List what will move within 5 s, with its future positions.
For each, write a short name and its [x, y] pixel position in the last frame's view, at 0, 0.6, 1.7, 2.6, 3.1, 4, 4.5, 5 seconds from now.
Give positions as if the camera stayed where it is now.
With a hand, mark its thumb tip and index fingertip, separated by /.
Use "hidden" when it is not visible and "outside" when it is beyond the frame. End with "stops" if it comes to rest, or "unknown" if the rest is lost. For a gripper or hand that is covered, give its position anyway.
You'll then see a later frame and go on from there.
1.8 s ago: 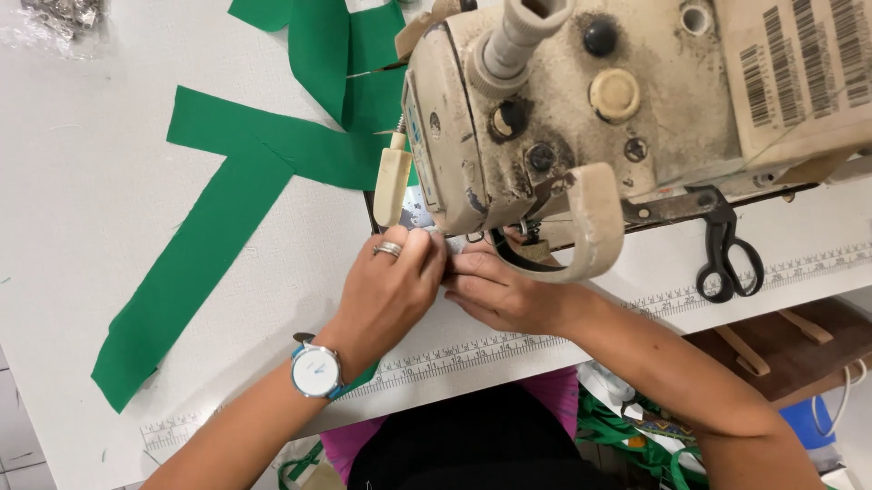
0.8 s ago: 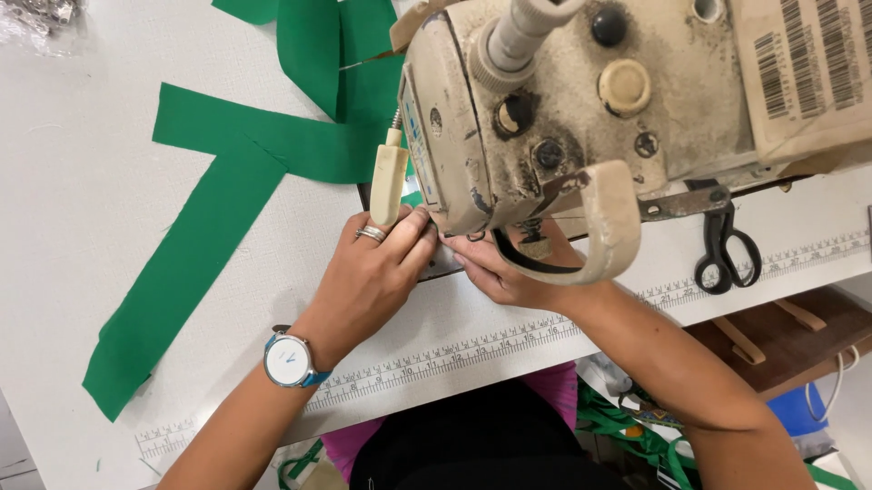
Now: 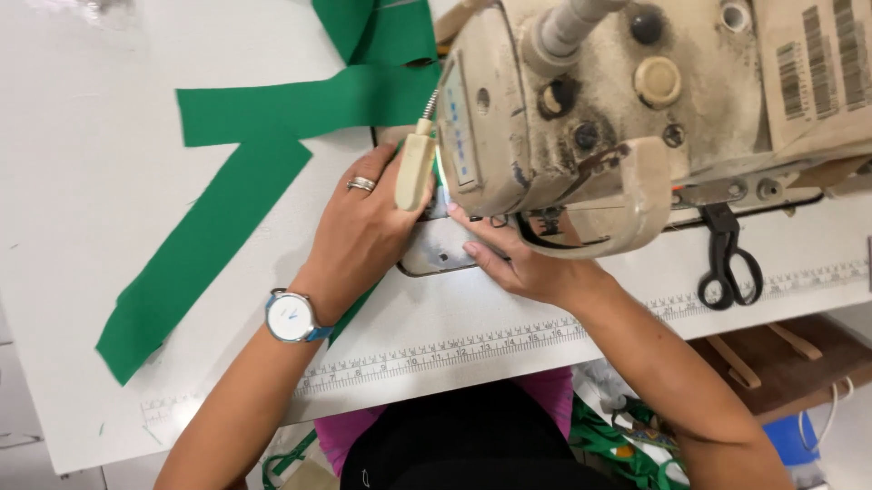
green fabric strip: [352, 313] [322, 84] stops
green fabric strip: [207, 252] [207, 252] [442, 332] [442, 313] [448, 310] [415, 307] [313, 294] [345, 270]
left hand: [427, 183]/[432, 171] [230, 103]/[157, 69] [464, 257]/[464, 246] [451, 251]/[458, 236] [446, 255]/[455, 243] [427, 246]/[447, 213] [439, 240]/[445, 239] [445, 234]/[448, 215]
right hand: [453, 242]/[437, 212] [478, 252]/[466, 217] [483, 251]/[479, 235] [477, 257]/[475, 236] [490, 245]/[481, 233] [464, 280]/[448, 280] [460, 283]/[448, 281] [470, 242]/[460, 231]

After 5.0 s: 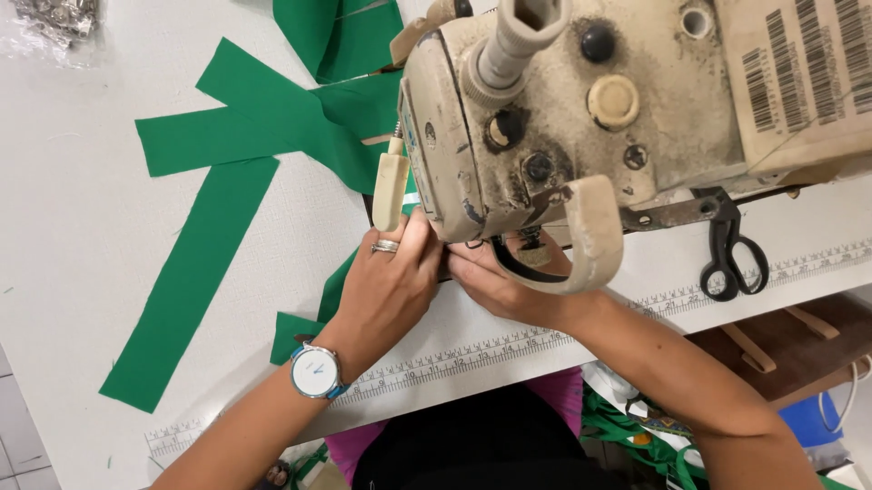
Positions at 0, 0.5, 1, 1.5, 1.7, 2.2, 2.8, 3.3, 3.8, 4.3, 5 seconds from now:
green fabric strip: [334, 293] [333, 296] [325, 292] [314, 263] [314, 252] [294, 205] stops
green fabric strip: [188, 279] [188, 279] [188, 279] [188, 279] [188, 279] [207, 296] [477, 329] [466, 325] stops
left hand: [434, 246]/[435, 227] [434, 253]/[433, 216] [431, 266]/[441, 233] [424, 230]/[429, 209] [419, 224]/[422, 203] [199, 234]/[166, 223] [453, 318]/[439, 293] [449, 268]/[447, 261] [438, 272]/[441, 263] [434, 270]/[447, 252] [451, 281]/[446, 251]
right hand: [454, 258]/[445, 247] [466, 265]/[439, 249] [470, 263]/[440, 248] [459, 264]/[431, 237] [468, 269]/[449, 237] [462, 295]/[452, 283] [474, 286]/[465, 280] [473, 262]/[459, 247] [474, 264]/[461, 247] [464, 268]/[458, 242] [467, 259]/[462, 242]

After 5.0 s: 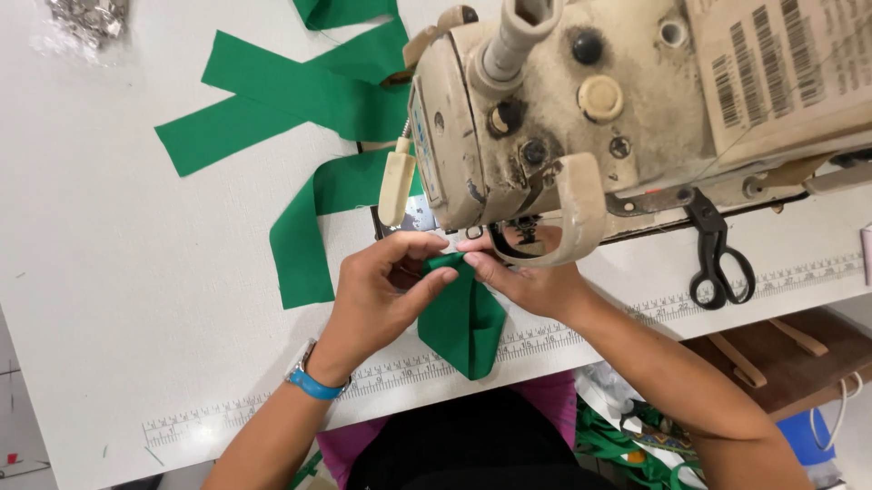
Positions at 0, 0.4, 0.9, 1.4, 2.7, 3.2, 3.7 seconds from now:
green fabric strip: [463, 318] [458, 316] [454, 315] [415, 349] [350, 270] [344, 262] [341, 242]
left hand: [451, 274]/[447, 244] [431, 258]/[444, 244] [430, 266]/[436, 255] [405, 332]/[415, 302] [439, 248]/[438, 230] [433, 262]/[436, 221] [423, 261]/[436, 224]
right hand: [466, 256]/[462, 239] [475, 258]/[465, 243] [470, 276]/[460, 277] [439, 363]/[431, 359] [459, 261]/[444, 229] [470, 266]/[439, 242] [477, 265]/[456, 256]

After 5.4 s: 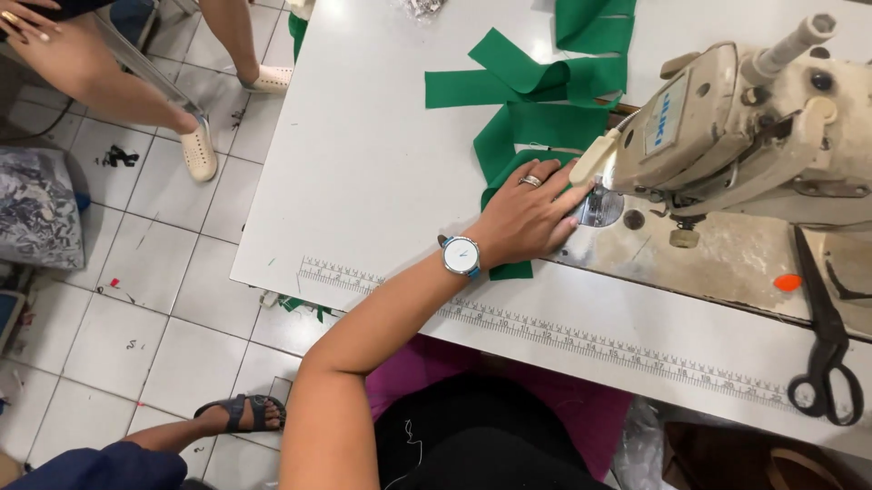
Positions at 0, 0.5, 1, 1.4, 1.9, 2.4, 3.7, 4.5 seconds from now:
black scissors: [827, 329] [827, 329] [827, 329] [811, 292] [785, 334] [663, 273] [585, 340] [587, 337]
green fabric strip: [499, 133] [499, 133] [495, 113] [471, 155] [471, 155] [471, 155] hidden hidden
green fabric strip: [501, 218] [496, 214] [504, 238] [470, 224] [461, 233] [510, 249] [475, 341] hidden
chain of green fabric strips: [593, 34] [593, 34] [593, 34] [582, 40] [577, 59] [580, 47] [492, 195] [494, 185]
left hand: [578, 217]/[592, 180] [578, 211]/[571, 181] [557, 188]/[562, 148] [527, 201]/[528, 216] [524, 204]/[529, 219] [529, 198]/[533, 198] [445, 330]/[458, 323] [469, 308]/[477, 307]

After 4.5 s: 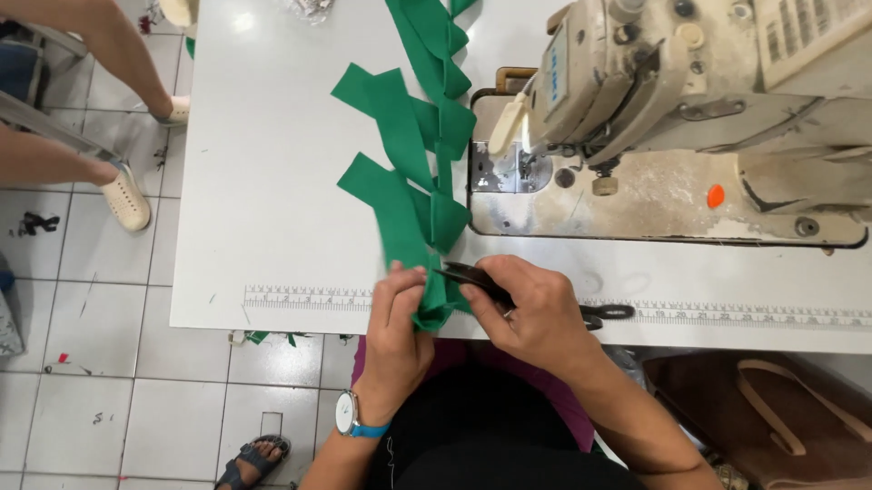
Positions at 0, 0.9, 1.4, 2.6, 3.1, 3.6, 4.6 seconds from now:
black scissors: [538, 298] [538, 299] [525, 288] [532, 303] [532, 301] [540, 309] [521, 294]
left hand: [422, 297]/[429, 294] [432, 290]/[425, 277] [407, 318]/[407, 304] [387, 323]/[393, 302] [451, 297]/[423, 257] [433, 296]/[427, 272] [389, 324]/[410, 303]
right hand: [465, 283]/[474, 275] [468, 287]/[468, 275] [444, 287]/[453, 273] [465, 292]/[462, 286] [451, 288]/[454, 275] [460, 302]/[461, 283] [441, 288]/[457, 276]

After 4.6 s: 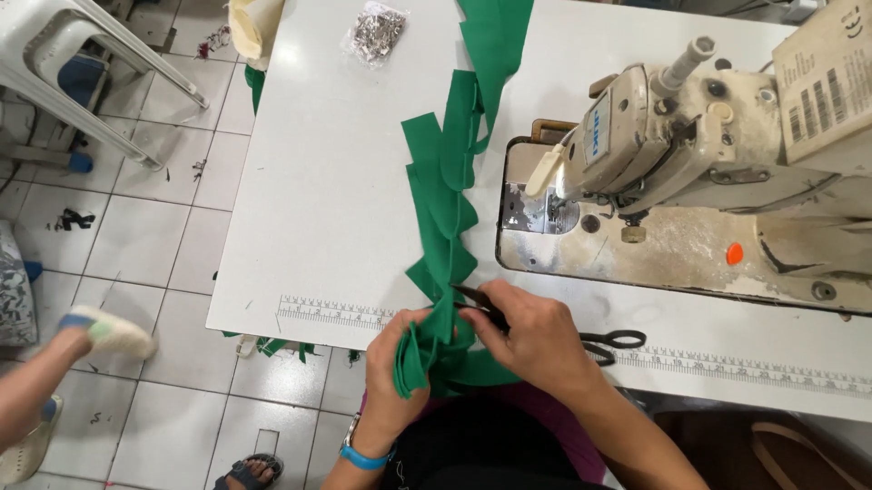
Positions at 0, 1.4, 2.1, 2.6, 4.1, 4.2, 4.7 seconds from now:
black scissors: [545, 325] [551, 333] [547, 322] [542, 337] [530, 339] [533, 339] [540, 335]
chain of green fabric strips: [447, 204] [468, 193] [475, 206] [487, 192] [467, 197] [468, 195] [455, 200]
left hand: [418, 341]/[442, 323] [470, 312]/[446, 268] [435, 337]/[443, 326] [463, 299]/[457, 292] [440, 349]/[442, 340] [443, 340]/[426, 318] [421, 325]/[433, 309]
right hand: [470, 311]/[486, 302] [473, 318]/[480, 304] [470, 310]/[483, 296] [471, 325]/[471, 308] [459, 333]/[468, 320] [459, 331]/[464, 316] [475, 325]/[474, 313]

